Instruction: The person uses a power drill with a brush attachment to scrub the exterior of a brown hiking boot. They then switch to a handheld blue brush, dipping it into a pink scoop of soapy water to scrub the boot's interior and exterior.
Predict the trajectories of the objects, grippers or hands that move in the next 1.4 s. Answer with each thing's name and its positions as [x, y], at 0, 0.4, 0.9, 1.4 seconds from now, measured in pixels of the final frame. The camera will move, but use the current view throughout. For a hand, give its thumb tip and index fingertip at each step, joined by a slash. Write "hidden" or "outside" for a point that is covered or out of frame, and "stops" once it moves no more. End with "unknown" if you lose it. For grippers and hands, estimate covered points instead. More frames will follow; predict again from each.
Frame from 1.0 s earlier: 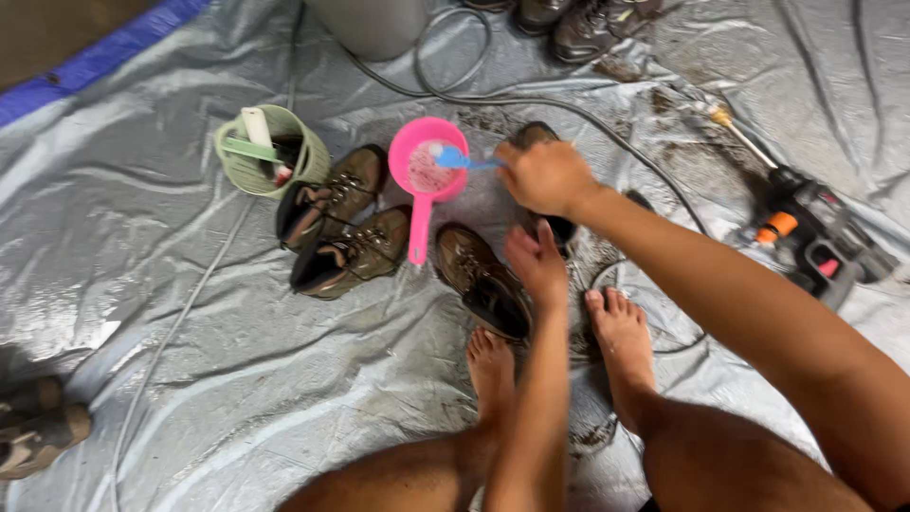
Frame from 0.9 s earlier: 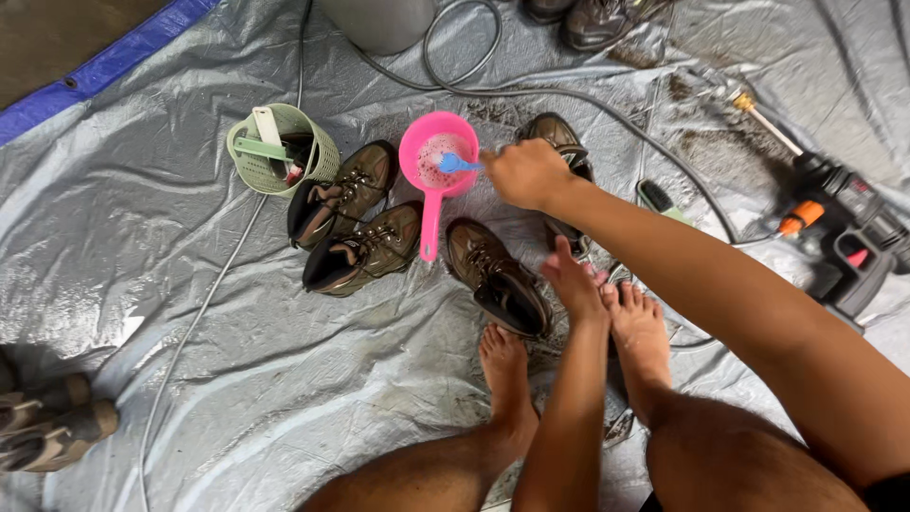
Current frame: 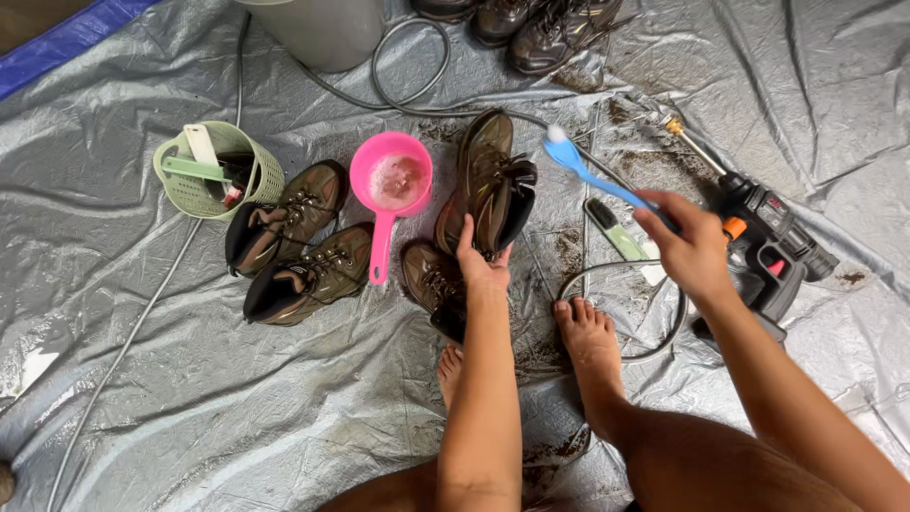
blue scrub brush: [609, 185] [583, 229] [578, 228] [572, 235]
brown hiking boot: [489, 188] [504, 197] stops
left hand: [466, 211]/[480, 225] [485, 219]/[464, 249] [468, 211]/[467, 249] [469, 202]/[475, 240]
right hand: [635, 211]/[633, 193] [604, 249]/[595, 233] [597, 247]/[593, 236] [596, 250]/[582, 241]

